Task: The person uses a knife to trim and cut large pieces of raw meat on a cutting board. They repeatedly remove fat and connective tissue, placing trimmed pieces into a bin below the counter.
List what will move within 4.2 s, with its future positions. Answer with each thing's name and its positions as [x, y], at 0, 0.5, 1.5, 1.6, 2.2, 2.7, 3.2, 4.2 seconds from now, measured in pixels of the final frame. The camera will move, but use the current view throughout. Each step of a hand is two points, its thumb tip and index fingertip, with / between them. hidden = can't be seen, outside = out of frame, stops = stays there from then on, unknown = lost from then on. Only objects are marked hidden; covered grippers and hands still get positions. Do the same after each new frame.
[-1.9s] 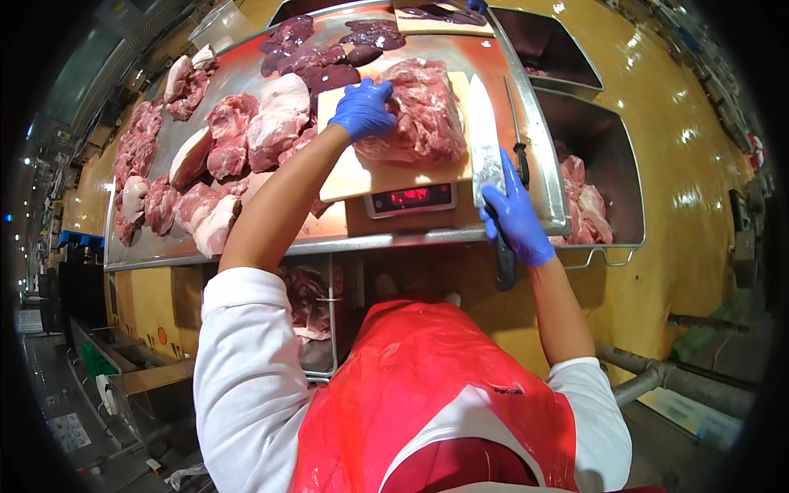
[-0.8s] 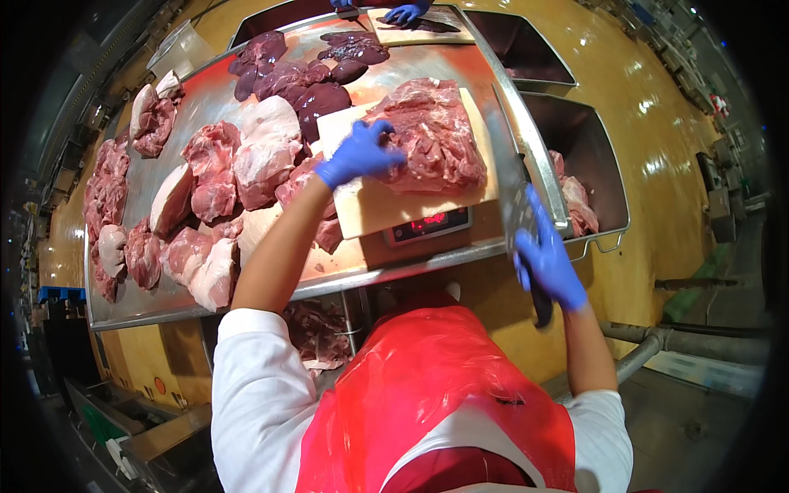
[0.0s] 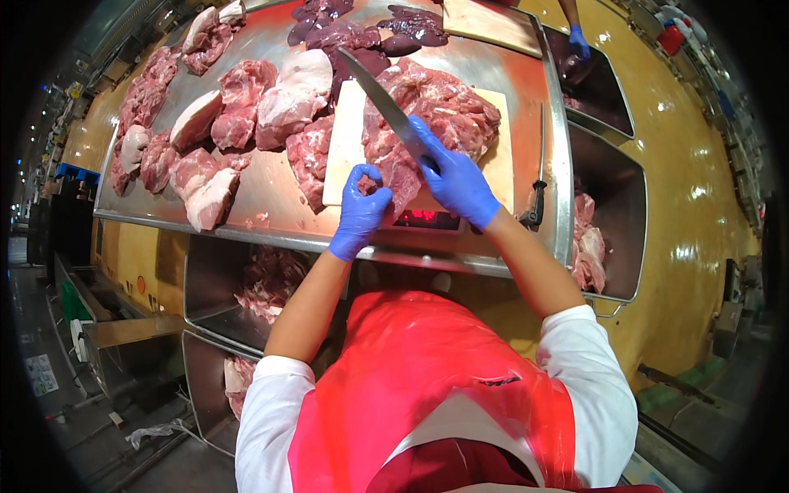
large black-handled knife: [401, 126] [405, 156] [437, 196] [483, 217] [390, 157] [344, 141] [381, 124] [501, 102]
large lean pork chunk: [438, 121] [425, 118] [415, 113] [415, 113] [415, 113] [415, 113] [415, 113] [434, 133]
ragged lean meat flap: [392, 179] [363, 186] [337, 149] [334, 142] [204, 306] [196, 379] [175, 366] hidden
left hand: [388, 192]/[379, 181] [338, 194]/[336, 185] [311, 138]/[313, 133] [303, 131]/[305, 127] [189, 317]/[180, 304] [188, 392]/[180, 389] [185, 388]/[191, 393] [386, 119]/[378, 105]
right hand: [427, 170]/[423, 124] [453, 207]/[432, 159] [491, 254]/[454, 209] [545, 266]/[505, 227] [405, 196]/[410, 153] [356, 170]/[358, 130] [384, 155]/[398, 115] [496, 104]/[497, 97]

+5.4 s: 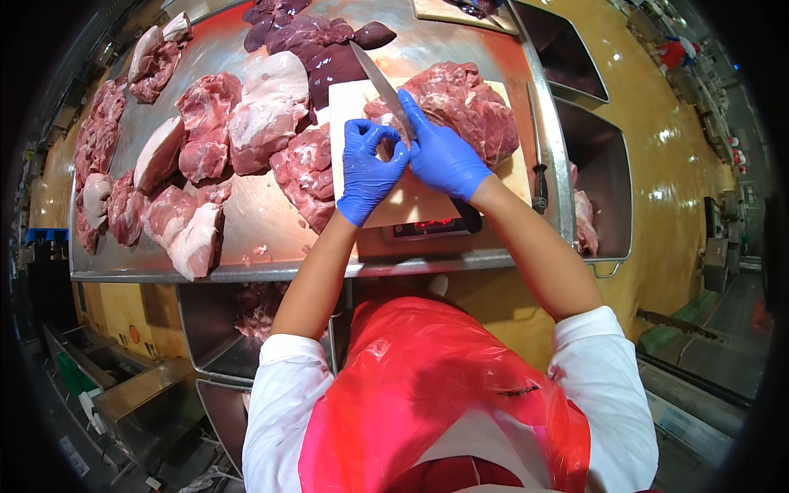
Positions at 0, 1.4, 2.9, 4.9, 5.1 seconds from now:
large black-handled knife: [401, 117] [409, 106] [470, 244] [407, 156] [453, 189]
lean meat slice: hidden [393, 153] [245, 164] hidden hidden
left hand: [399, 148]/[393, 141] [392, 159]/[384, 141] [235, 179]/[215, 168] [328, 213]/[330, 206] [339, 221]/[339, 216]
right hand: [410, 150]/[407, 95] [407, 120]/[420, 77] [501, 301]/[497, 248] [446, 185]/[432, 146] [491, 214]/[469, 182]

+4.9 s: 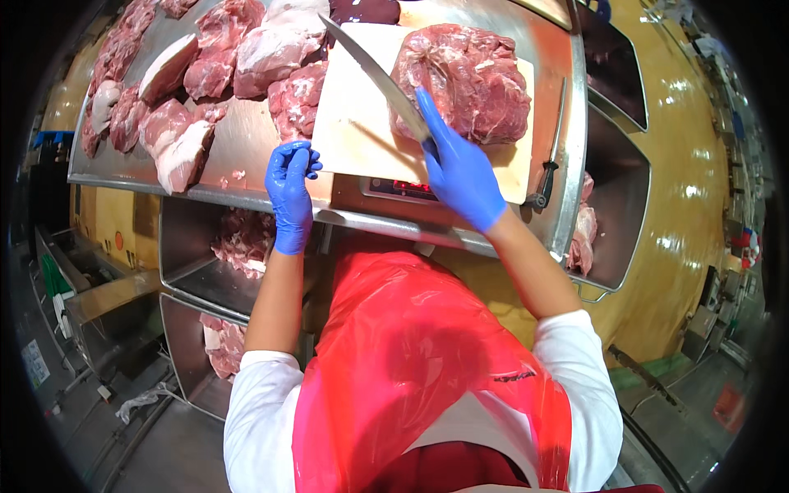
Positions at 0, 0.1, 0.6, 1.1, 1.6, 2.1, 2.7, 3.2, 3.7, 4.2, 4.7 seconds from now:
large black-handled knife: [401, 108] [443, 156] [436, 110] [384, 113] [520, 158] [522, 39] [460, 110] [543, 122] [487, 195] [439, 196] [415, 138]
lean meat flap: hidden hidden hidden hidden hidden hidden hidden hidden [393, 118] [380, 117] [368, 93]
left hand: [303, 148]/[308, 142] [311, 159]/[313, 154] [390, 142]/[385, 140] [366, 155]/[362, 153] [419, 68]/[407, 51] [433, 143]/[415, 128] [401, 123]/[397, 117] [411, 123]/[411, 110] [371, 115]/[362, 113] [363, 113]/[355, 107] [339, 66]/[335, 64]
right hand: [436, 149]/[431, 104] [478, 195]/[463, 153] [473, 183]/[468, 130] [434, 165]/[407, 118] [513, 160]/[510, 161] [519, 39]/[513, 49] [479, 159]/[487, 110] [548, 180]/[558, 129] [531, 244]/[518, 189] [464, 256]/[457, 192] [422, 187]/[428, 126]

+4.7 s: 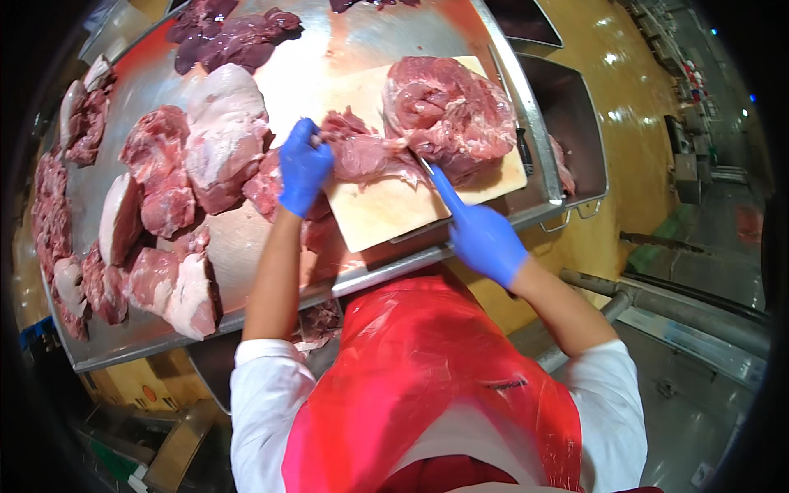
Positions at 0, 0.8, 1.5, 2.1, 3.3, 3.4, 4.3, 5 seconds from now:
large black-handled knife: [434, 179] [458, 187] [516, 93] [458, 180] [428, 162] [479, 162] [518, 112] [490, 188]
lean meat flap: [360, 150] [322, 274] hidden hidden hidden hidden hidden hidden
small pale fat strip: hidden hidden hidden [434, 176] [347, 256] [253, 359] hidden hidden
left hand: [316, 135]/[312, 135] [330, 285]/[311, 276] [400, 75]/[393, 61] [504, 127]/[485, 92] [347, 280]/[339, 281] [288, 349]/[280, 347] [373, 109]/[361, 95] [422, 167]/[427, 161]
right hand: [461, 219]/[442, 164] [502, 208]/[475, 179] [515, 104]/[516, 98] [496, 211]/[472, 185] [465, 197]/[452, 151] [507, 202]/[505, 154] [507, 139]/[502, 122] [522, 211]/[506, 181]

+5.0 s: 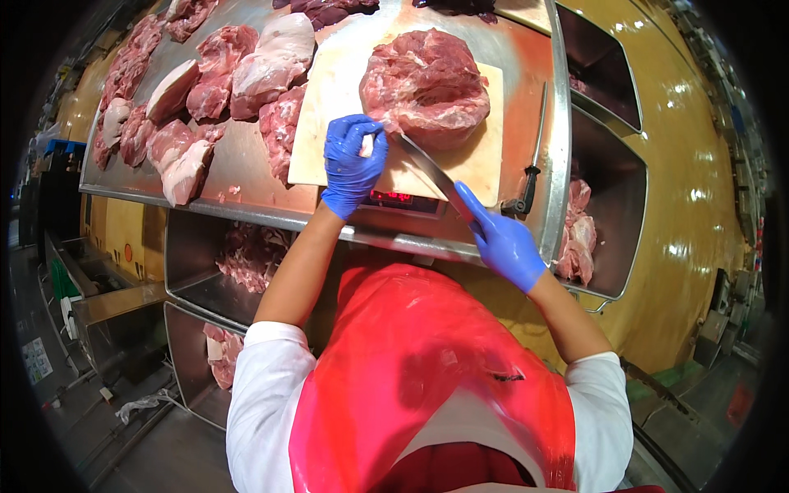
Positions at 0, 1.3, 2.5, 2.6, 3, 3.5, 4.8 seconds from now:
large black-handled knife: [444, 185] [451, 115] [475, 114] [471, 133] [375, 102] [457, 168] [362, 127]
large lean pork chunk: [425, 90] [417, 92] [405, 94] [401, 96] [422, 87] [423, 99] [418, 96]
small red meat slice: hidden hidden hidden hidden hidden [388, 145] [222, 170]
left hand: [376, 133]/[376, 125] [378, 144]/[375, 137] [343, 54]/[351, 46] [312, 32]/[317, 17] [463, 91]/[446, 42] [462, 95]/[447, 47] [230, 181]/[228, 172]
right hand: [475, 229]/[462, 184] [462, 176]/[465, 115] [461, 139]/[466, 140] [456, 169]/[463, 164] [407, 130]/[397, 97] [515, 198]/[470, 169] [403, 201]/[388, 136]

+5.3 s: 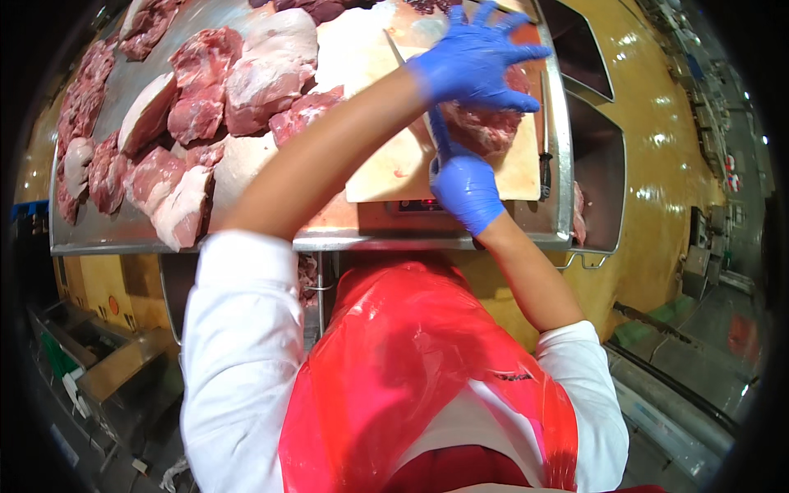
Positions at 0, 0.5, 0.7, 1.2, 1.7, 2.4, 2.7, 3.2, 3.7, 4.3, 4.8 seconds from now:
large black-handled knife: [432, 117] [495, 202] [496, 129] [459, 190] [554, 182] [514, 138] [515, 182] [501, 161] [535, 213] [567, 175] [525, 177]
large lean pork chunk: [483, 108] [483, 108] [483, 108] [483, 108] [483, 108] [404, 128] [434, 137] [441, 141] [470, 139] [474, 119] [447, 132]
thin pink meat strip: hidden [442, 157] [425, 170] [403, 145] hidden hidden hidden hidden hidden hidden hidden
left hand: [512, 107]/[526, 55] [462, 113]/[450, 73] [432, 175]/[428, 159] [400, 153]/[394, 147] [324, 203]/[296, 178] [457, 73]/[434, 69] [461, 82]/[450, 71] [449, 97]/[460, 95] [470, 114]/[478, 96] [382, 17]/[381, 4] [412, 63]/[407, 65]
right hand: [440, 163]/[435, 127] [529, 263]/[522, 215] [512, 218]/[519, 161] [487, 249]/[475, 197] [547, 208]/[561, 178] [512, 183]/[534, 149] [525, 216]/[525, 177] [508, 199]/[516, 158] [558, 247]/[554, 211] [569, 192]/[573, 170] [527, 186]/[513, 185]

